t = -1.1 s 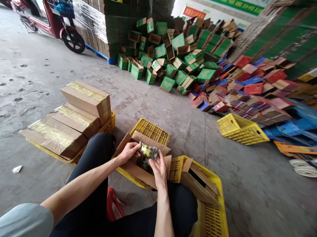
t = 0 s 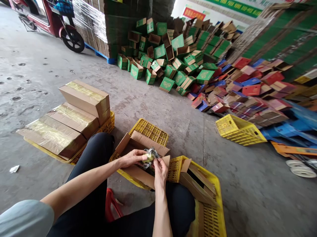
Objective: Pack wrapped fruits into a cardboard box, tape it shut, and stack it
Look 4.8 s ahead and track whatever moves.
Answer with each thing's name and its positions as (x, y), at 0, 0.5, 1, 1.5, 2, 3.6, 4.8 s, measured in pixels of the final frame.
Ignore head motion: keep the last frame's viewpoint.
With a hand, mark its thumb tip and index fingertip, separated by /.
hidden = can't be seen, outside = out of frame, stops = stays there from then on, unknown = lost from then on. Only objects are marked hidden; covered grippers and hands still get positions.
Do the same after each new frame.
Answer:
left hand: (147, 158)/(151, 157) (147, 165)/(149, 150) (148, 167)/(146, 158) (145, 163)/(146, 154) (146, 156)/(148, 149) (145, 152)/(142, 156) (145, 156)/(146, 145)
right hand: (155, 158)/(153, 160) (153, 157)/(151, 157) (152, 159)/(152, 157) (151, 159)/(151, 154) (163, 157)/(161, 155) (150, 161)/(149, 155) (154, 159)/(153, 156)

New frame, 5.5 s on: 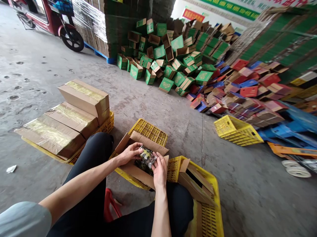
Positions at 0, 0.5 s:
left hand: (144, 150)/(143, 146) (144, 154)/(144, 154)

